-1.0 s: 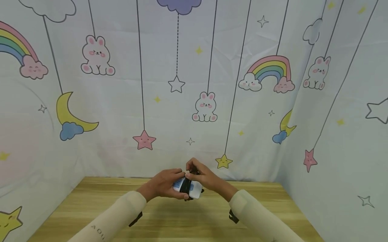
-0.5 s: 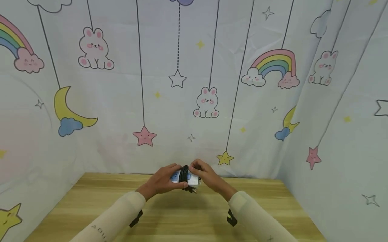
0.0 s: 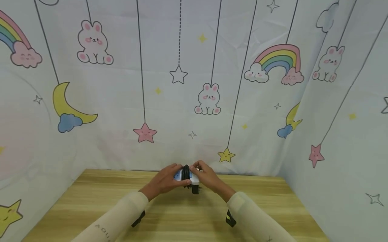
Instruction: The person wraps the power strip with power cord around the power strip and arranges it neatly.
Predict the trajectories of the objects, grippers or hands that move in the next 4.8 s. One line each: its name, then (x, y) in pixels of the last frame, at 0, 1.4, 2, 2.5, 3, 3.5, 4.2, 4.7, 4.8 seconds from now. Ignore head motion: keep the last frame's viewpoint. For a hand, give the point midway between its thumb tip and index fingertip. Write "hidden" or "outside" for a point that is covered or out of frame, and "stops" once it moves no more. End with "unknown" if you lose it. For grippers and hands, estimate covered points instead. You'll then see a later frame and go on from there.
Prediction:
left hand: (184, 175) (178, 180) (174, 185) (175, 180) (174, 177) (177, 181) stops
right hand: (187, 166) (181, 173) (181, 174) (181, 179) (184, 180) (186, 182) (191, 175) stops

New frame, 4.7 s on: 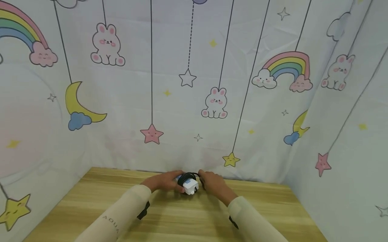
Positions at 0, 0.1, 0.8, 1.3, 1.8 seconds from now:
right hand: (197, 178) (196, 178) (191, 169) (187, 172) unknown

